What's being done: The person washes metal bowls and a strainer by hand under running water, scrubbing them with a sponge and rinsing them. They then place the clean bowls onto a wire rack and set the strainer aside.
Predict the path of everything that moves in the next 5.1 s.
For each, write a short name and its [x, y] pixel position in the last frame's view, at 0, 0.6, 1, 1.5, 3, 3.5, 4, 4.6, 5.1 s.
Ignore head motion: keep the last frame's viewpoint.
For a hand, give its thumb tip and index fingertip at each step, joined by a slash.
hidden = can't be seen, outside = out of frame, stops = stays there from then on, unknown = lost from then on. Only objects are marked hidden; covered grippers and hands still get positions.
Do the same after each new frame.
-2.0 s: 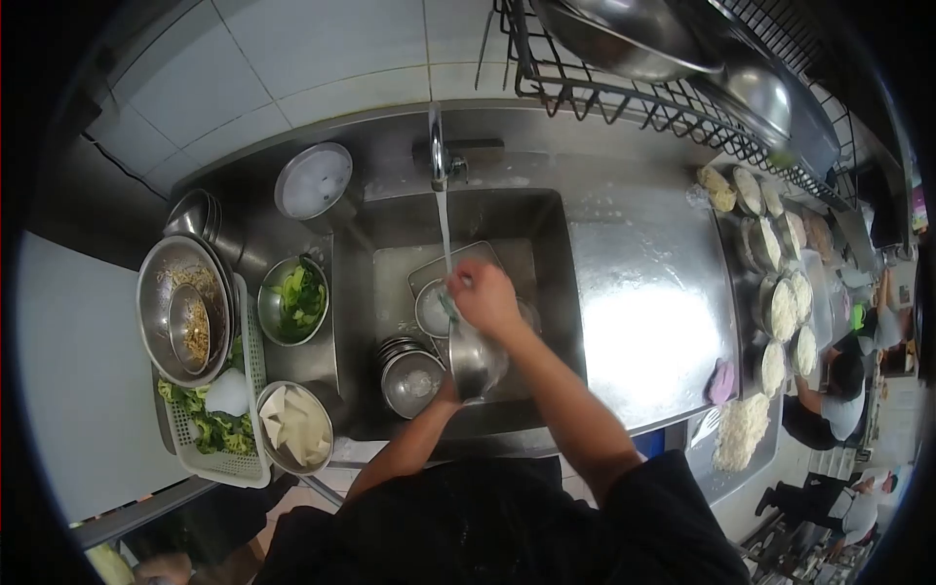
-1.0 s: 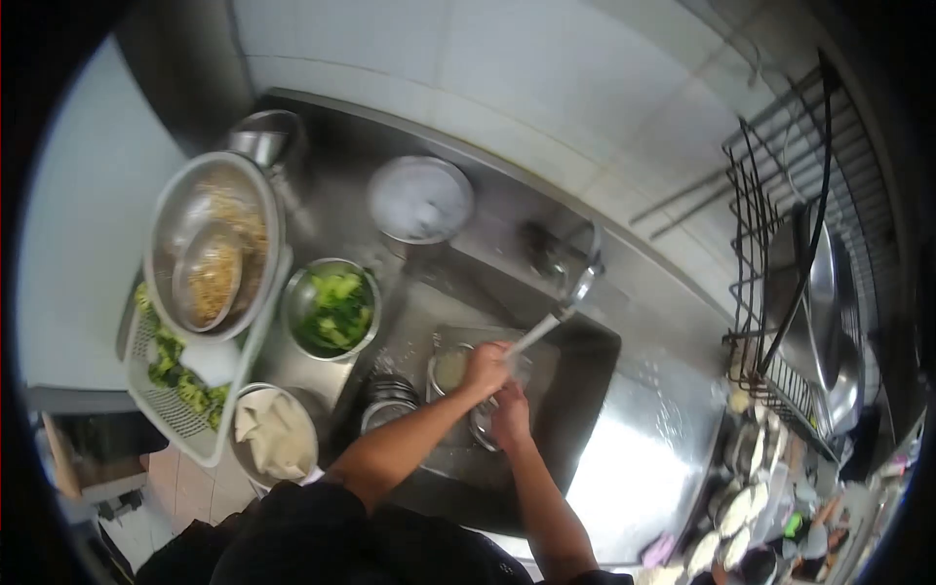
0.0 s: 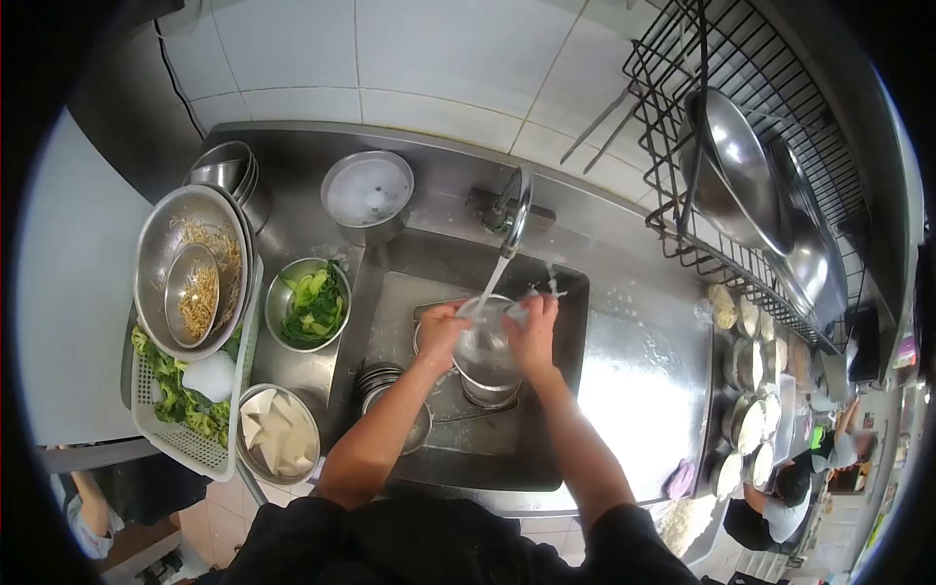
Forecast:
green scouring sponge: [519, 312] [498, 386] [485, 426] hidden hidden hidden [509, 450] [366, 219] [429, 313]
steel bowl: [488, 342] [496, 319] [460, 373] [406, 420] [398, 414] stops
steel bowl: [439, 339] [439, 339] [439, 339] [439, 339] [439, 339] [439, 339] [443, 338] [439, 322] [473, 333]
left hand: [471, 322]/[463, 326] [463, 340]/[453, 312] [362, 253]/[368, 236] [421, 424]/[394, 415] [461, 464]/[451, 453] [467, 458]/[451, 448] [444, 345]/[445, 350] [410, 321]/[405, 318] [445, 312]/[445, 307]
right hand: [513, 319]/[526, 302] [526, 292]/[523, 288] [494, 401]/[485, 406] [501, 446]/[505, 445] [502, 472]/[505, 459] [503, 473]/[506, 459] [504, 454]/[509, 451] [369, 250]/[359, 208] [436, 300]/[441, 306]

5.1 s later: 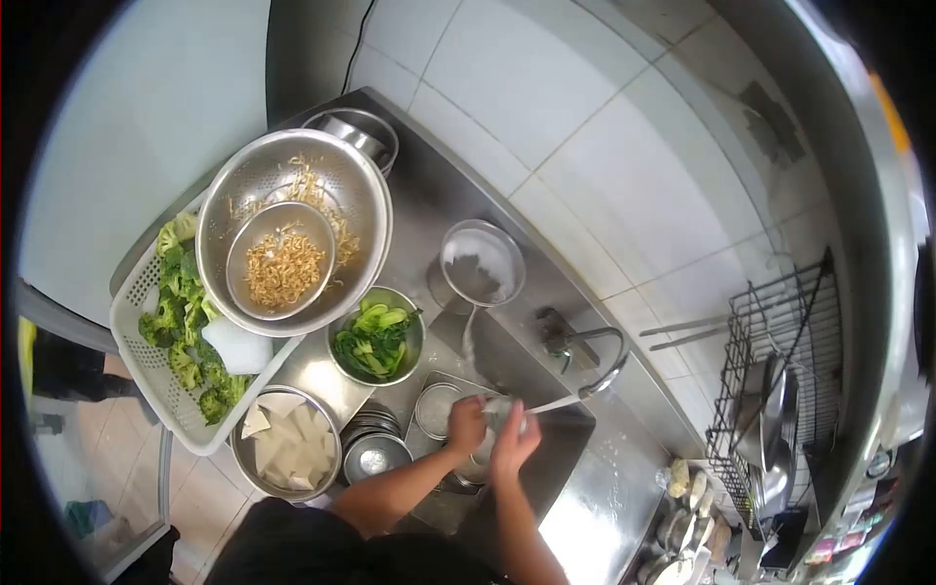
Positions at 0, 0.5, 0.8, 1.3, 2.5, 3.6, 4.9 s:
green scouring sponge: [499, 411] [478, 482] [487, 492] [484, 495] [468, 536] [532, 436] [510, 461]
steel bowl: [486, 424] [487, 450] [479, 448] [518, 448] [379, 457] stops
steel bowl: hidden hidden hidden hidden [452, 410] [507, 390] [503, 438]
left hand: [492, 407]/[492, 401] [500, 454]/[490, 468] [497, 450]/[490, 459] [522, 478]/[522, 486] [428, 408]/[422, 400] [489, 398]/[489, 394] [504, 420]/[508, 413]
right hand: [514, 405]/[509, 409] [468, 487]/[473, 476] [490, 498]/[494, 484] [505, 481]/[493, 479] [485, 526]/[475, 532] [530, 452]/[539, 436] [521, 460]/[518, 456]

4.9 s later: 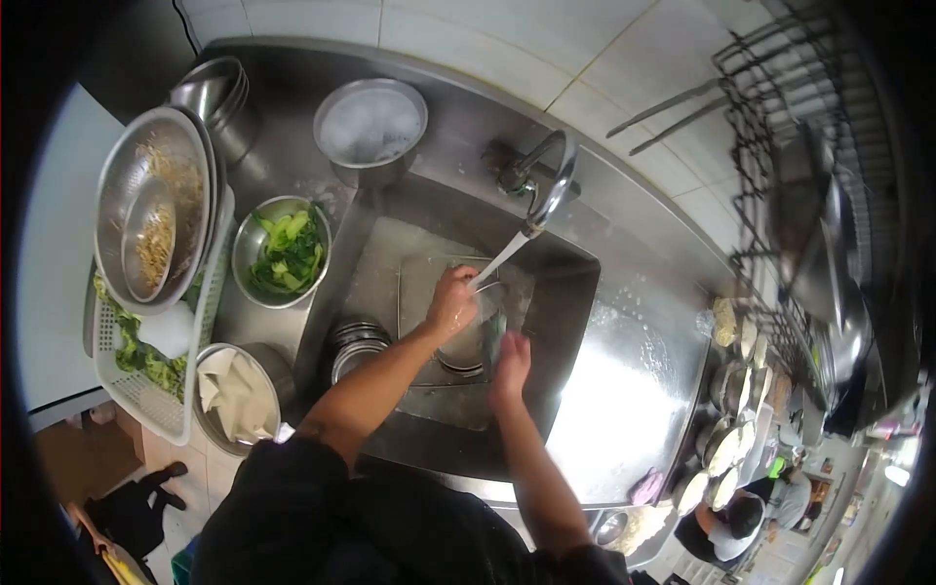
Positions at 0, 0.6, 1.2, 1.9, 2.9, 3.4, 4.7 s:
green scouring sponge: [494, 339] [482, 292] [476, 354] [472, 404] [466, 343] [462, 300] [498, 406]
steel bowl: [471, 314] [508, 322] [489, 303] [374, 391] [379, 393] [379, 393] hidden
steel bowl: [462, 354] [462, 354] [462, 354] [462, 354] [483, 291] [489, 292] [365, 386]
left hand: [474, 292]/[476, 281] [478, 273]/[469, 290] [469, 312]/[477, 301] [368, 370]/[355, 357] [476, 268]/[468, 273] [467, 266]/[469, 269] [355, 363]/[349, 346]
right hand: [506, 335]/[505, 331] [472, 297]/[477, 280] [516, 264]/[499, 259] [484, 382]/[474, 382] [444, 303]/[450, 292] [455, 311]/[453, 295] [512, 387]/[499, 388]

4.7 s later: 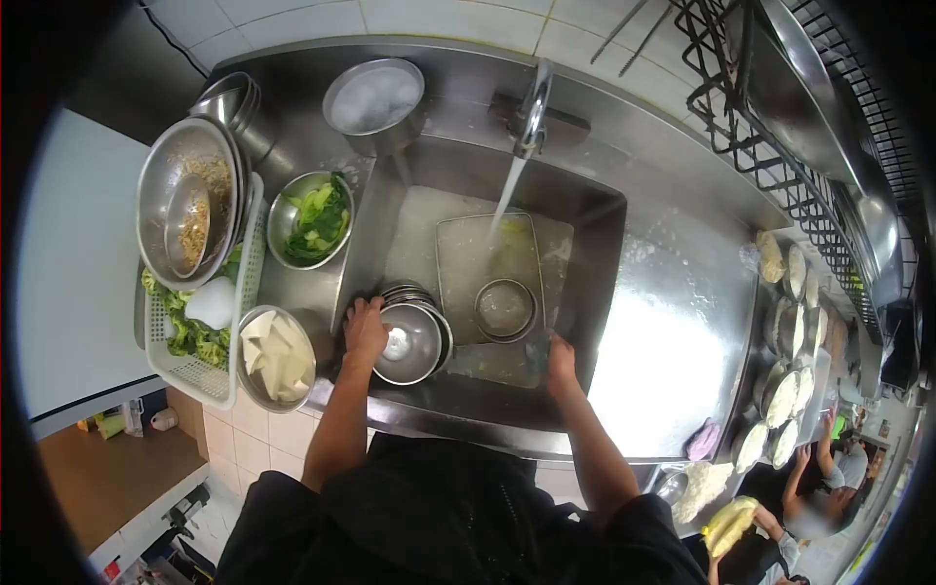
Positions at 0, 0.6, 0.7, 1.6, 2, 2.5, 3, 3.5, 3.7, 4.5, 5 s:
green scouring sponge: [538, 352] [538, 391] [532, 392] [484, 229] [507, 216] [508, 358] [530, 384] [526, 381] [524, 381] [518, 377] [508, 387]
steel bowl: [505, 309] [509, 300] [505, 290] [503, 241] [501, 231] [489, 310] [410, 341] stops
steel bowl: hidden hidden hidden hidden [464, 246] [464, 246] [477, 244] [454, 224] [473, 236] [479, 255] [469, 263]
left hand: [391, 318]/[384, 303] [488, 302]/[479, 300] [489, 282]/[483, 276] [480, 214]/[468, 231] [488, 230]/[482, 229] [467, 286]/[458, 285] [454, 254]/[447, 250] [486, 249]/[497, 235] [458, 239]/[459, 227] [447, 248]/[447, 242] [479, 267]/[481, 251]
right hand: [550, 331]/[538, 334] [554, 373]/[543, 375] [547, 372]/[537, 375] [468, 242]/[465, 224] [499, 259]/[495, 232] [520, 327]/[508, 328] [538, 363]/[538, 377] [526, 305]/[526, 295] [527, 324]/[533, 320] [519, 363]/[523, 365] [512, 370]/[515, 373]

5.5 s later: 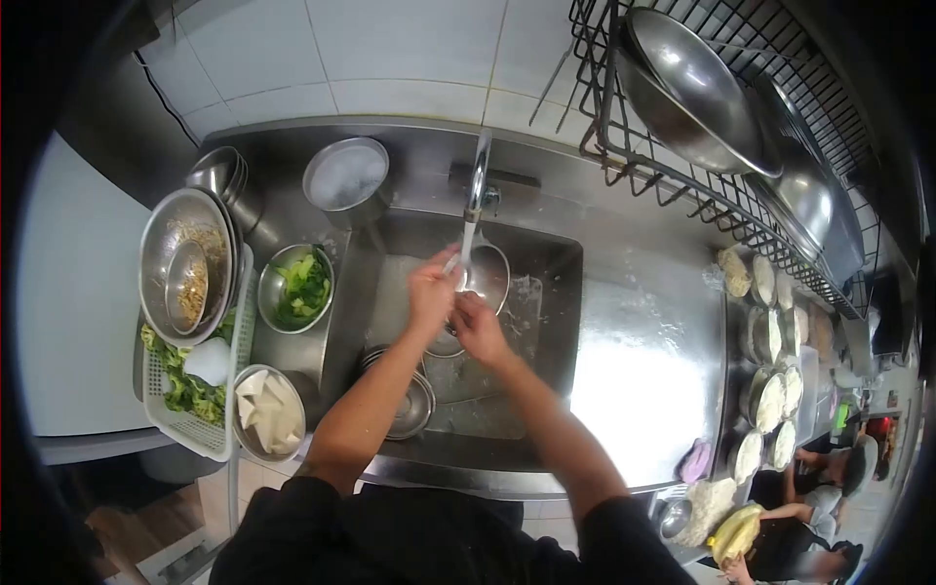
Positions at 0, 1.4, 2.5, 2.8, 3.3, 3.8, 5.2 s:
green scouring sponge: [458, 316] [458, 342] [445, 289] [460, 250] hidden hidden [448, 273]
steel bowl: [477, 278] [401, 404] [401, 404] [401, 404] hidden hidden hidden
steel bowl: hidden [450, 317] [474, 282] [476, 309] [416, 377] [402, 400] [402, 400]
steel bowl: hidden hidden hidden [419, 295] [419, 295] [419, 283] [431, 232]
left hand: [465, 274]/[457, 292] [413, 320]/[407, 308] [437, 255]/[440, 258] [458, 294]/[454, 283] [381, 349]/[369, 356] [408, 320]/[396, 308] [435, 267]/[439, 262]
right hand: [467, 303]/[470, 288] [466, 318]/[472, 325] [444, 315]/[439, 306] [476, 243]/[467, 241] [457, 274]/[467, 267] [452, 317]/[460, 311] [463, 289]/[458, 257]

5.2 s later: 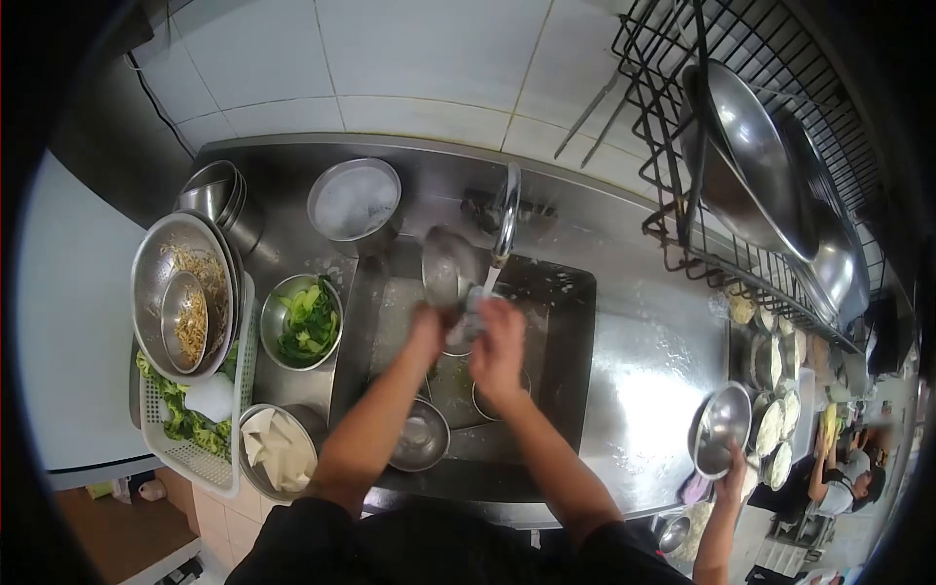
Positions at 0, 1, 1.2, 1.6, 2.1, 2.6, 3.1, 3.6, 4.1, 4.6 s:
green scouring sponge: [469, 319] [503, 400] [492, 402] [496, 382] [486, 344] [500, 311] [524, 448] [496, 361] [476, 301] [510, 295]
steel bowl: [449, 271] [425, 411] [425, 411] [425, 411] hidden hidden hidden hidden hidden hidden
steel bowl: hidden [456, 344] [456, 344] [451, 342] [496, 328] [467, 321] [494, 353] [480, 372] [496, 322] [471, 317]
left hand: [446, 298]/[449, 292] [410, 372]/[401, 355] [445, 371]/[436, 360] [451, 334]/[450, 328] [495, 306]/[491, 306] [468, 348]/[465, 341] [436, 341]/[420, 341] [458, 321]/[458, 317] [440, 306]/[440, 320] [439, 295]/[438, 296]
right hand: [485, 335]/[481, 303] [574, 311]/[578, 301] [564, 327]/[562, 322] [510, 360]/[499, 355] [487, 341]/[490, 325] [489, 340]/[494, 315] [541, 426]/[530, 429] [507, 351]/[498, 347] [473, 308]/[471, 297] [510, 314]/[504, 310]

